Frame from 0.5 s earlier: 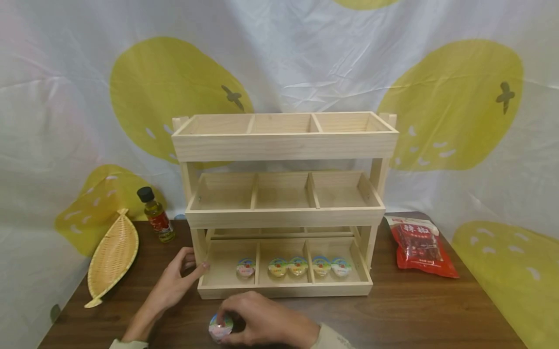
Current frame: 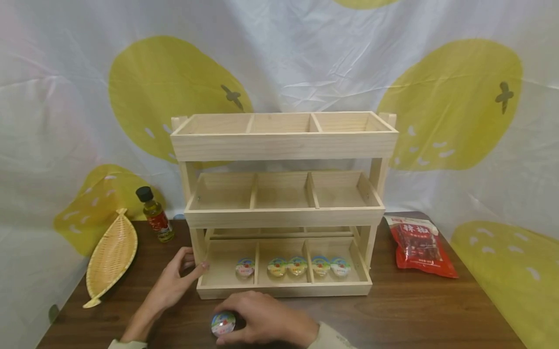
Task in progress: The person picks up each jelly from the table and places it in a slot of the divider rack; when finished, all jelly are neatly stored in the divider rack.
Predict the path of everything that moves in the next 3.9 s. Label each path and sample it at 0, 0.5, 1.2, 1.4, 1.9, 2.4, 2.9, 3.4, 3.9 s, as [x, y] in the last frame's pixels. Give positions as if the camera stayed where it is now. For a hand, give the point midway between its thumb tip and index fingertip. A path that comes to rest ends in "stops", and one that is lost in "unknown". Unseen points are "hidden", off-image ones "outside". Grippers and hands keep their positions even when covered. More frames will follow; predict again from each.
pink jelly cup: [224, 325] [225, 325] [226, 305] [227, 293] [227, 268] [225, 265] [224, 269] stops
right hand: [223, 318] [224, 319] [226, 300] [227, 288] [227, 264] stops

